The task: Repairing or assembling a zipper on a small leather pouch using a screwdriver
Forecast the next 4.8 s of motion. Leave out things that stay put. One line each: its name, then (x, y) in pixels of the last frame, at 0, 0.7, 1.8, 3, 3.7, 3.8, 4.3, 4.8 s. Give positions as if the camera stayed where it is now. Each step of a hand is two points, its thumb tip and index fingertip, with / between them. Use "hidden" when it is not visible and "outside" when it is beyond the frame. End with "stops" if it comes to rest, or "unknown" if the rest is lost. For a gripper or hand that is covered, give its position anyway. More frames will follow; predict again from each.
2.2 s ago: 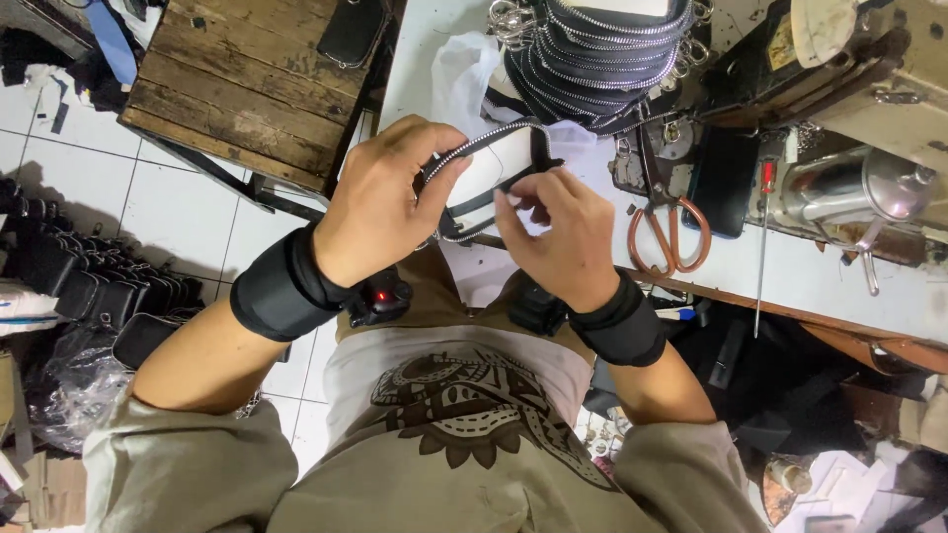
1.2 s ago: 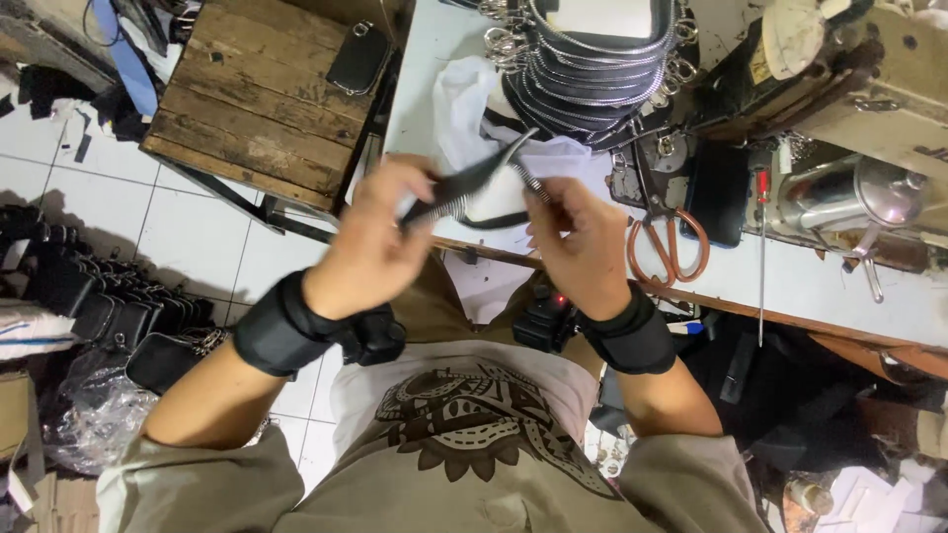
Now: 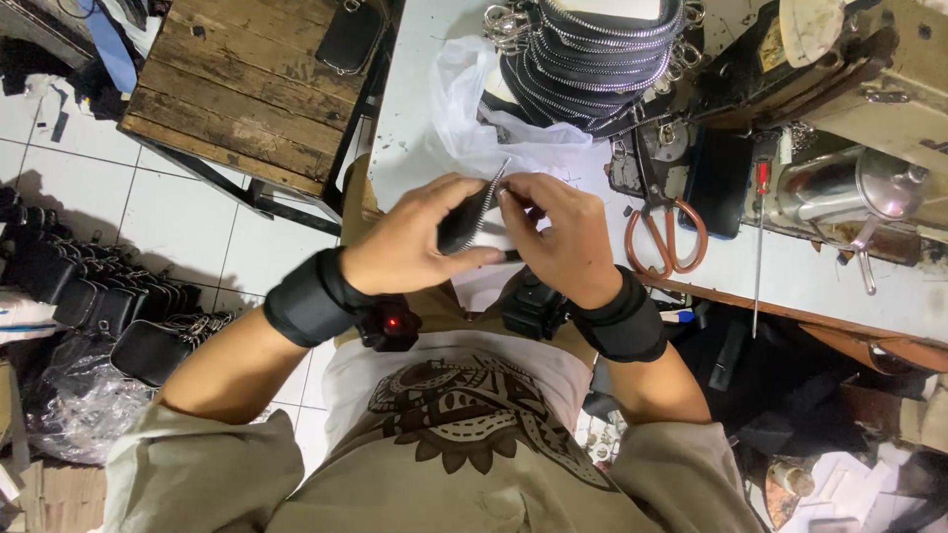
small black leather zipper pouch: (477, 216) (470, 187) (473, 181) (465, 176) (477, 235) (475, 235) (475, 199) (480, 174)
left hand: (499, 252)/(498, 185) (491, 202)/(488, 145) (502, 243)/(485, 144) (497, 236)/(473, 132) (486, 290)/(511, 215) (485, 293)/(514, 214) (492, 261)/(501, 160) (507, 242)/(496, 143)
right hand: (506, 195)/(501, 195) (493, 226)/(491, 182) (466, 247)/(492, 156) (482, 233)/(492, 178) (489, 249)/(492, 252) (488, 248)/(494, 261) (498, 215)/(490, 206) (478, 240)/(503, 173)

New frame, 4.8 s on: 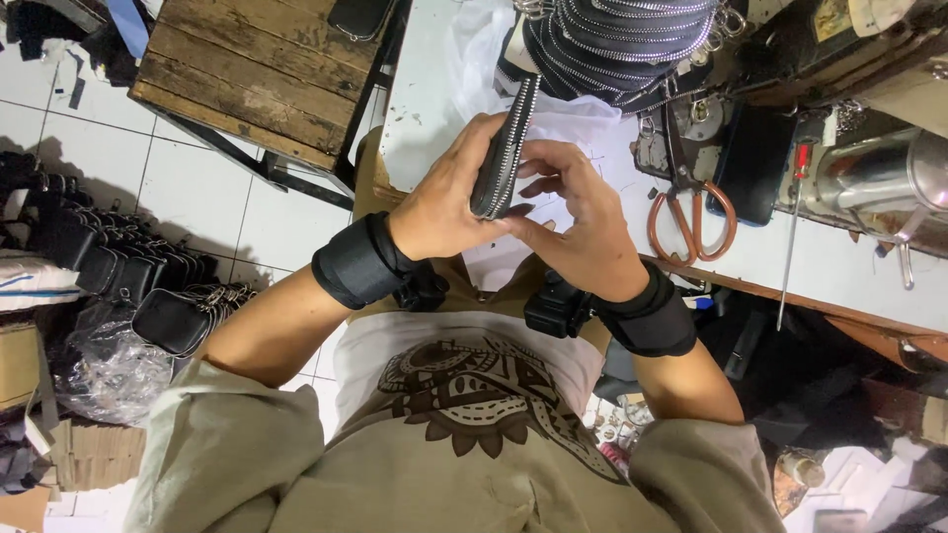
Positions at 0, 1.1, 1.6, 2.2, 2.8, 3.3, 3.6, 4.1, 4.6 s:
small black leather zipper pouch: (502, 154) (501, 151) (502, 160) (498, 177) (483, 172) (485, 174) (489, 178) (520, 175) (528, 190)
small metal zipper slider: hidden hidden hidden hidden hidden hidden (541, 132) (584, 139) (551, 174)
left hand: (527, 226)/(520, 121) (529, 220)/(528, 134) (528, 207)/(517, 133) (523, 204)/(519, 152) (511, 200)/(499, 146) (513, 201)/(503, 147) (514, 205)/(508, 150) (552, 211)/(540, 149) (562, 238)/(559, 160)
right hand: (497, 223)/(527, 153) (500, 215)/(527, 159) (495, 232)/(527, 148) (588, 146)/(588, 137) (541, 146)/(542, 146) (530, 147)/(527, 135) (544, 149)/(549, 134) (597, 147)/(598, 132) (550, 186)/(548, 172)

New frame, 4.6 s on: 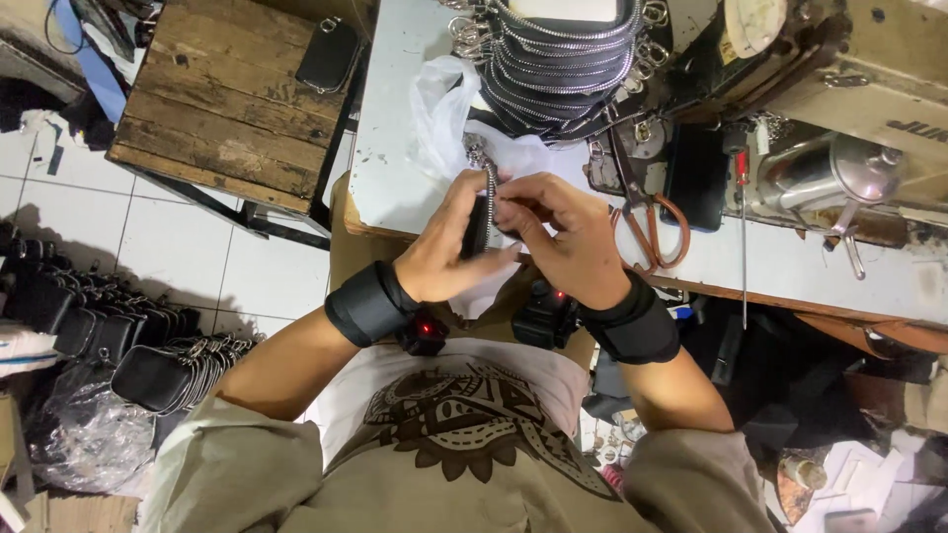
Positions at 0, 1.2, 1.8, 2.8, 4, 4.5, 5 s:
small black leather zipper pouch: (481, 212) (461, 213) (468, 219) (457, 224) (450, 228) (455, 224) (458, 226)
small metal zipper slider: (499, 195) (490, 172) (495, 169) (499, 177) (476, 166) (485, 166) (485, 175)
left hand: (519, 252)/(508, 182) (487, 167)/(481, 165) (491, 175)/(487, 170) (486, 190)/(477, 163) (469, 170)/(478, 174) stops
right hand: (500, 206)/(497, 193) (503, 178)/(494, 174) (505, 181)/(499, 168) (501, 179)/(505, 169) (488, 165)/(474, 141) (506, 175)/(498, 175) (508, 179)/(498, 188)

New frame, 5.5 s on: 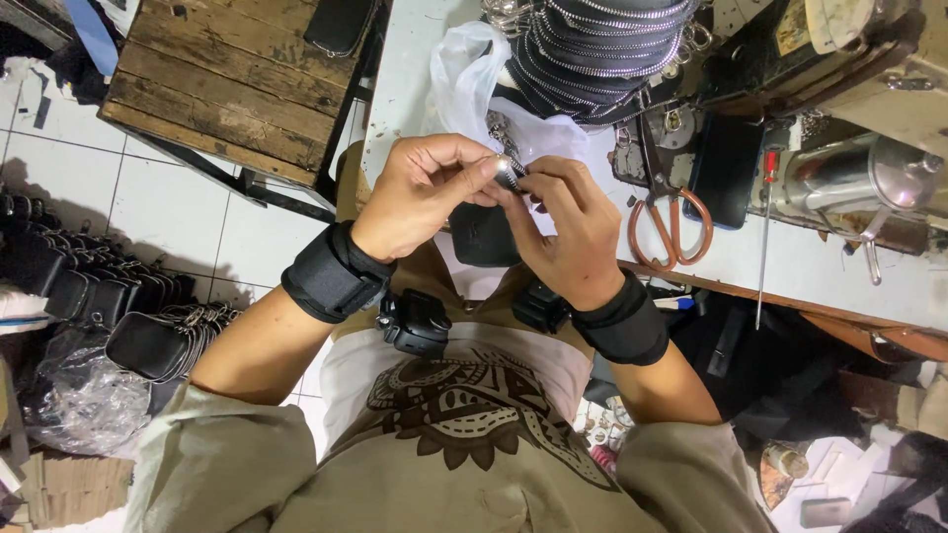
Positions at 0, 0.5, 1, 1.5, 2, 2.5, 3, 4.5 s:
left hand: (502, 163)/(510, 168) (501, 164)/(509, 170) (500, 164)/(509, 172) (499, 170)/(506, 177) (504, 175)/(509, 182) (507, 177)/(511, 181) (512, 173)/(520, 182) (523, 164)/(519, 188)
right hand: (510, 184)/(524, 182) (515, 185)/(514, 190) (510, 192)/(509, 194) (509, 191)/(505, 189) (508, 185)/(512, 190) (509, 189)/(519, 174) (501, 191)/(517, 179) (742, 204)/(750, 199)

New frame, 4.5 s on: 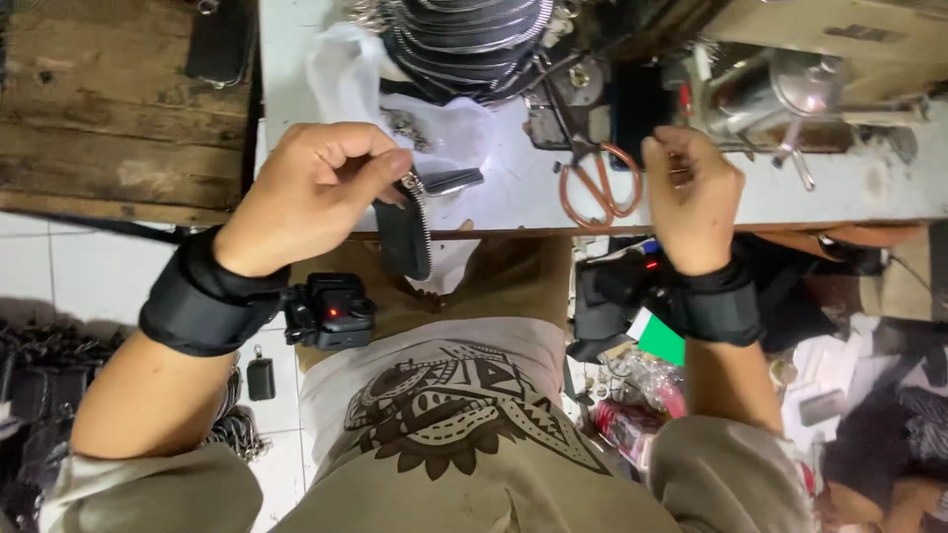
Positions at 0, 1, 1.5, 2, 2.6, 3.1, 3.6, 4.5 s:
small black leather zipper pouch: (404, 225) (384, 229) (379, 229) (377, 239) (378, 196) (402, 174) (371, 158) (367, 175)
red-handled screwdriver: (686, 118) (686, 158) (608, 174) (563, 162) (561, 192) (587, 191) (752, 193) (764, 139)
dark smartphone: (638, 113) (638, 113) (638, 113) (638, 113) (638, 113) (638, 113) (638, 113) (629, 90)
small metal zipper slider: (410, 179) (400, 175) (392, 173) (393, 186) (412, 243) (426, 216) (396, 203) (395, 217)
left hand: (408, 158)/(413, 184) (403, 155)/(385, 190) (397, 152)/(366, 190) (401, 166)/(376, 203) (349, 105)/(348, 142) (440, 245)/(409, 143) (411, 225)/(378, 129) (406, 233)/(379, 146)
right hand: (653, 143)/(660, 135) (695, 186)/(690, 169) (553, 172)/(521, 135) (487, 166)/(452, 158) (420, 250)/(463, 245) (441, 213)/(475, 217) (647, 186)/(656, 170) (640, 128)/(676, 133)

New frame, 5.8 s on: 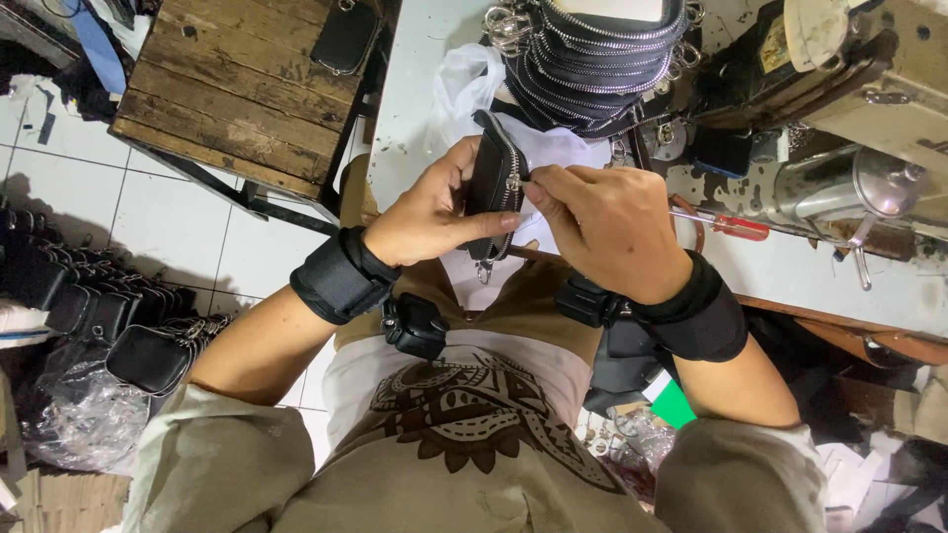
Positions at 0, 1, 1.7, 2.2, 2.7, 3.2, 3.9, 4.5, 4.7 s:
small black leather zipper pouch: (495, 185) (509, 199) (552, 204) (561, 206) (560, 205) (550, 208) (537, 195) stops
red-handled screwdriver: (674, 213) (651, 243) (676, 276) (680, 280) (674, 280) (670, 277) (668, 258) (654, 255) (650, 257)
small metal zipper slider: (514, 182) (515, 221) (543, 251) (555, 246) (550, 246) (542, 250) (532, 241) stops
left hand: (516, 220)/(513, 157) (526, 201)/(530, 135) (570, 210)/(586, 149) (580, 201)/(590, 154) (551, 285)/(576, 151) (547, 288)/(569, 152) (542, 280)/(548, 126) (532, 282)/(543, 123) (531, 284)/(546, 127)
right hand: (534, 188)/(537, 197) (514, 226)/(536, 232) (543, 257)/(566, 263) (555, 255)/(576, 264) (554, 256)/(571, 262) (545, 258)/(564, 264) (536, 245)/(558, 251) (525, 250)/(545, 247) (523, 247)/(544, 247)

